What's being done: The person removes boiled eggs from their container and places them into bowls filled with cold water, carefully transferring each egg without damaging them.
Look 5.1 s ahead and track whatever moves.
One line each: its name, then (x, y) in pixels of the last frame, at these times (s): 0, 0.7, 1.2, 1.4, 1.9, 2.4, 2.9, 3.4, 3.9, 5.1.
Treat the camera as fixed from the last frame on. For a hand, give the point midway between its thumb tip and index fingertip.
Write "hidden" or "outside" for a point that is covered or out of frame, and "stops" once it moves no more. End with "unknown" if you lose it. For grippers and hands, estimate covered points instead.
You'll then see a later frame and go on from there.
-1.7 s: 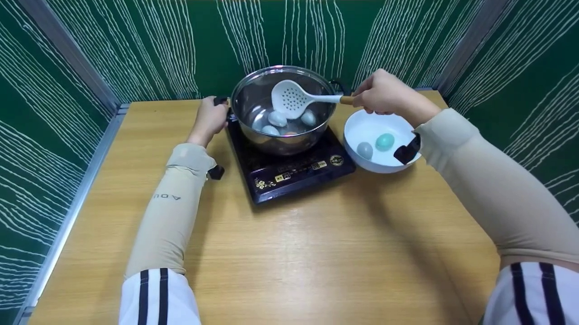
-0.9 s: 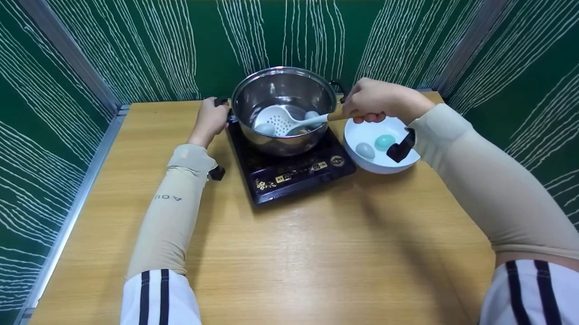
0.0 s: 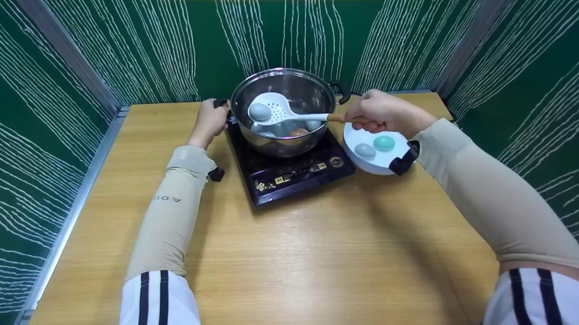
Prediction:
white slotted spoon with wooden handle: (293, 115) (302, 109) (315, 105) (322, 102) (336, 98) (352, 95) (367, 94) (384, 91) (399, 97) (398, 135)
pale blue-grey egg: (260, 112) (268, 106) (283, 101) (288, 97) (303, 90) (317, 85) (332, 83) (349, 78) (366, 84) (365, 135)
right hand: (357, 119) (369, 117) (383, 115) (389, 114) (404, 113) (421, 112) (434, 113) (452, 111) (467, 118) (466, 149)

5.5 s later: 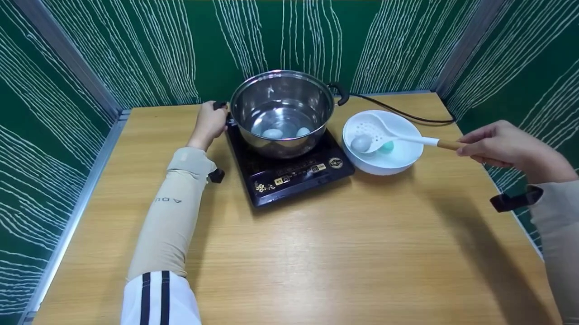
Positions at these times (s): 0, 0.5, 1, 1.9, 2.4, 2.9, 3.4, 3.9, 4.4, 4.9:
white slotted spoon with wooden handle: (394, 136) (397, 129) (409, 106) (390, 77) (363, 79) (349, 85) (329, 93) (320, 97) (314, 99) (307, 109)
right hand: (467, 146) (471, 142) (474, 129) (449, 104) (427, 104) (412, 107) (399, 109) (389, 103) (377, 99) (367, 102)

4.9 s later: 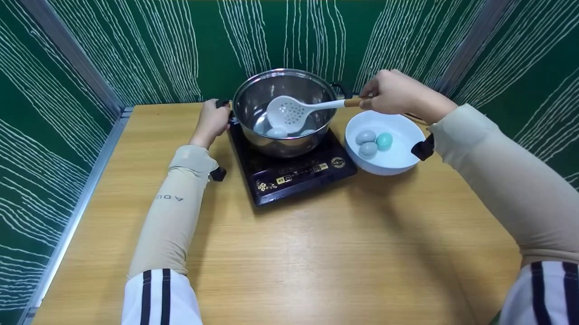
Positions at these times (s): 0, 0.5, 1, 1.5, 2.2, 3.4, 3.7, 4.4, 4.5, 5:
white slotted spoon with wooden handle: (309, 108) (303, 121) (300, 120) (298, 122) (290, 126) (295, 99) (302, 98) (321, 98) (324, 99) (336, 99)
pale blue-grey egg: (277, 133) hidden hidden hidden (256, 123) (262, 88) (269, 85) (289, 85) (290, 85) (302, 85)
right hand: (371, 102) (367, 105) (363, 110) (361, 108) (349, 119) (361, 108) (369, 108) (389, 111) (392, 112) (405, 111)

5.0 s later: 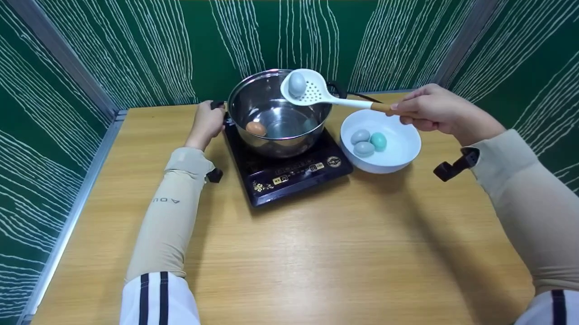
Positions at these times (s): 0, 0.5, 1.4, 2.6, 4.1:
white slotted spoon with wooden handle: (330, 97) (345, 91) (381, 92) (396, 123) (392, 133)
pale blue-grey egg: (297, 85) (311, 75) (348, 73) (363, 111) (352, 143)
right hand: (399, 109) (416, 104) (451, 109) (471, 132) (468, 130)

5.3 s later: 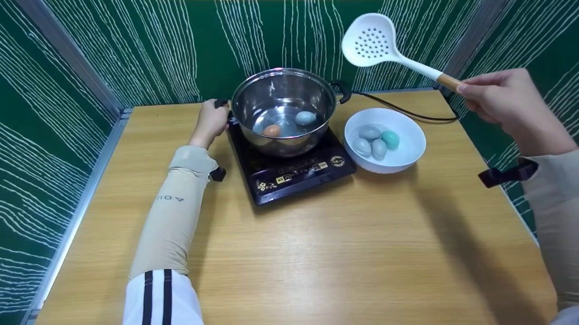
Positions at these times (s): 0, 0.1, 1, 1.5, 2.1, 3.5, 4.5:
white slotted spoon with wooden handle: (398, 57) (394, 57) (347, 63) (341, 67) (329, 72) (322, 96) (310, 119)
right hand: (466, 83) (463, 82) (420, 77) (411, 77) (399, 79) (382, 91) (375, 96)

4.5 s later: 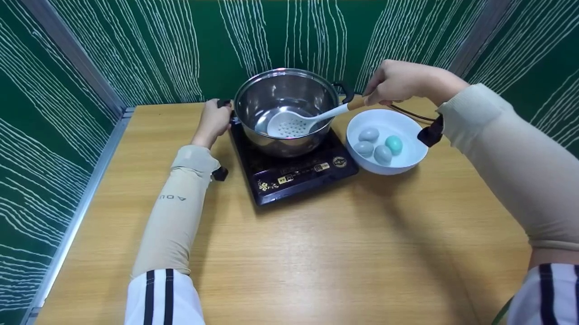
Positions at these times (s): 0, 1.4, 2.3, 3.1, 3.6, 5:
white slotted spoon with wooden handle: (311, 120) (300, 127) (303, 107) (317, 92) (331, 89) (374, 90)
pale blue-grey egg: hidden hidden (276, 105) (291, 86) (304, 81) (345, 79)
right hand: (377, 98) (364, 110) (370, 106) (388, 96) (401, 95) (448, 104)

